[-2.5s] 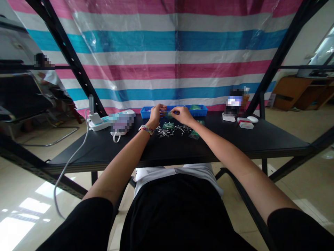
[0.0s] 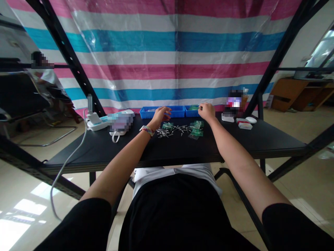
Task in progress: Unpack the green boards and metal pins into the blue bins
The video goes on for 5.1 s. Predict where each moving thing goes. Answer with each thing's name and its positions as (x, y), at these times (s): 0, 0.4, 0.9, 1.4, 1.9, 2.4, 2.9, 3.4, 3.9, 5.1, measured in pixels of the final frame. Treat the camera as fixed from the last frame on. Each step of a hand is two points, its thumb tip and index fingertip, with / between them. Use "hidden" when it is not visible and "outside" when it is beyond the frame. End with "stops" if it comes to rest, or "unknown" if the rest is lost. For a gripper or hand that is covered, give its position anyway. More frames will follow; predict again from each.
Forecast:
green board in clear bag: (196, 132) (196, 132) (195, 133) (182, 111) (175, 106) (172, 110) (173, 107) (195, 102) (195, 108) hidden
green board in clear bag: (195, 125) (195, 125) (195, 125) (195, 125) (195, 125) (195, 125) (195, 125) (195, 125) (195, 125) (175, 108)
left hand: (170, 109)/(171, 111) (183, 123)/(182, 122) (194, 137)/(197, 133) (181, 112)/(178, 113) (175, 108)/(169, 112) (171, 105)/(172, 112) (175, 108)/(173, 109) (178, 116)/(178, 112) (196, 127)/(198, 125) (182, 112)/(175, 110)
right hand: (201, 109)/(199, 109) (201, 109)/(200, 110) (198, 106)/(198, 104) (192, 101)/(191, 104) (174, 108)/(178, 108) (175, 111)/(174, 111) (174, 108)/(177, 106) (196, 102)/(194, 101) (199, 108)/(198, 109) (174, 108)/(178, 108)

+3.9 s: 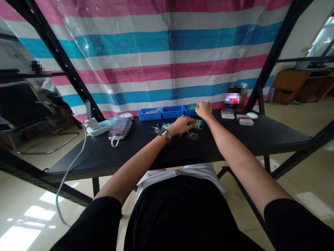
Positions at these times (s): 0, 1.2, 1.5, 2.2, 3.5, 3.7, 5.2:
green board in clear bag: (194, 125) (172, 109) (173, 110) (171, 110) (199, 103) (199, 105) hidden
green board in clear bag: (165, 126) (165, 126) (165, 126) (165, 126) (165, 126) (165, 126) (167, 113)
left hand: (196, 127)/(197, 124) (180, 112)/(173, 110) (176, 112)/(172, 111) (167, 103)/(168, 113) (173, 113)/(171, 114) (169, 119)/(170, 118) (166, 110)/(162, 110)
right hand: (198, 106)/(197, 107) (172, 108)/(176, 108) (170, 109)/(176, 110) (169, 109)/(173, 108) (201, 102)/(200, 100) (201, 104)/(201, 104) (178, 101)/(180, 102)

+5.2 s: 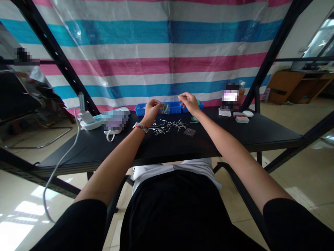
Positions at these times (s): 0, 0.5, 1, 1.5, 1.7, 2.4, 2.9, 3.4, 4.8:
green board in clear bag: (164, 109) (170, 105) (169, 106) (170, 107) (178, 102) (190, 104) (188, 103) hidden hidden
green board in clear bag: (194, 119) (194, 119) (194, 119) (194, 119) (194, 119) (194, 119) (194, 119) (196, 119) (169, 109)
left hand: (164, 105)/(159, 105) (165, 101)/(161, 109) (168, 106)/(165, 106) (169, 106)/(165, 106) (168, 107)/(166, 108) (170, 110)/(169, 111) (171, 111)/(170, 111) (171, 111)/(171, 112) (168, 105)/(168, 106)
right hand: (176, 96)/(178, 98) (169, 106)/(172, 104) (171, 104)/(169, 102) (166, 105)/(170, 105) (177, 102)/(178, 101) (190, 105)/(189, 104) (189, 107)/(191, 106) (186, 115)/(191, 111) (170, 108)/(171, 107)

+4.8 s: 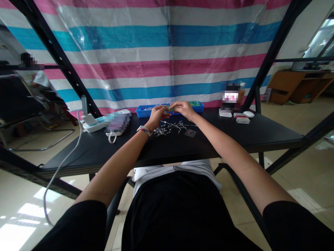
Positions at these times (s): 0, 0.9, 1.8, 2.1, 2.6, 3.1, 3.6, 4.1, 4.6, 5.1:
green board in clear bag: (169, 110) (190, 105) hidden hidden hidden hidden hidden hidden hidden hidden
small clear plastic bag: (190, 133) (190, 133) (186, 117) (168, 106) (168, 108) (169, 104) (152, 107) (153, 108) hidden hidden
left hand: (168, 106)/(169, 108) (172, 112)/(171, 111) (187, 115)/(187, 115) (166, 102)/(166, 105) (165, 102)/(165, 112) (166, 105)/(164, 104) (151, 104)/(150, 103) (154, 106)/(153, 103) (167, 127)/(169, 122) (172, 118)/(173, 120)
right hand: (170, 109)/(171, 108) (193, 105)/(191, 104) (187, 101)/(184, 100) (169, 102)/(171, 106) (167, 108)/(171, 109) (174, 104)/(172, 103) (190, 128)/(194, 123) (187, 129)/(186, 128) (171, 127)/(173, 121) (171, 128)/(168, 120)

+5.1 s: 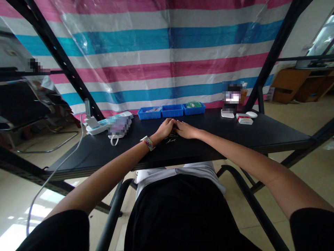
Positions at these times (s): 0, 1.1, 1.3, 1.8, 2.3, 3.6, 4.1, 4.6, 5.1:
metal pin: hidden (179, 118) (178, 117) (173, 117) (173, 114) (177, 103) hidden hidden hidden
metal pin: hidden (158, 149) (158, 149) (158, 149) (158, 149) (158, 149) (155, 150) (161, 116) (167, 111)
left hand: (174, 119)/(175, 121) (171, 120)/(172, 122) (172, 120)/(172, 122) (171, 117)/(170, 121) (171, 115)/(169, 116) (165, 113)/(165, 115) (162, 111)/(163, 113) (164, 111)/(163, 116) (164, 110)/(163, 116)
right hand: (173, 129)/(170, 121) (180, 119)/(179, 120) (180, 118)/(179, 119) (176, 117)/(176, 116) (174, 113)/(178, 112) (179, 102)/(179, 104) (159, 150)/(155, 150) (161, 119)/(163, 118) (168, 111)/(171, 110)

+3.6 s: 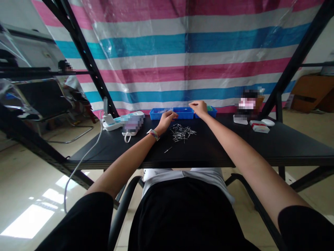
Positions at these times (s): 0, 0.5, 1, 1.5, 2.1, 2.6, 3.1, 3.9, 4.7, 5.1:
metal pin: (168, 149) (165, 150) (172, 117) (179, 112) (180, 114) (180, 113) (181, 114) (193, 106) hidden hidden
left hand: (176, 115)/(176, 117) (174, 112)/(174, 115) (176, 113)/(174, 118) (176, 112)/(174, 117) (178, 114)/(175, 116) (178, 111)/(175, 117) (180, 114)/(176, 117) (173, 122)/(176, 122) (177, 121)/(178, 120) (181, 120)/(180, 118)
right hand: (190, 104)/(191, 106) (169, 150)/(166, 150) (173, 121)/(175, 119) (180, 113)/(183, 112) (182, 113)/(185, 113) (181, 114)/(185, 113) (183, 113)/(185, 113) (193, 107)/(193, 106) (182, 115)/(183, 118) (180, 117)/(183, 116)

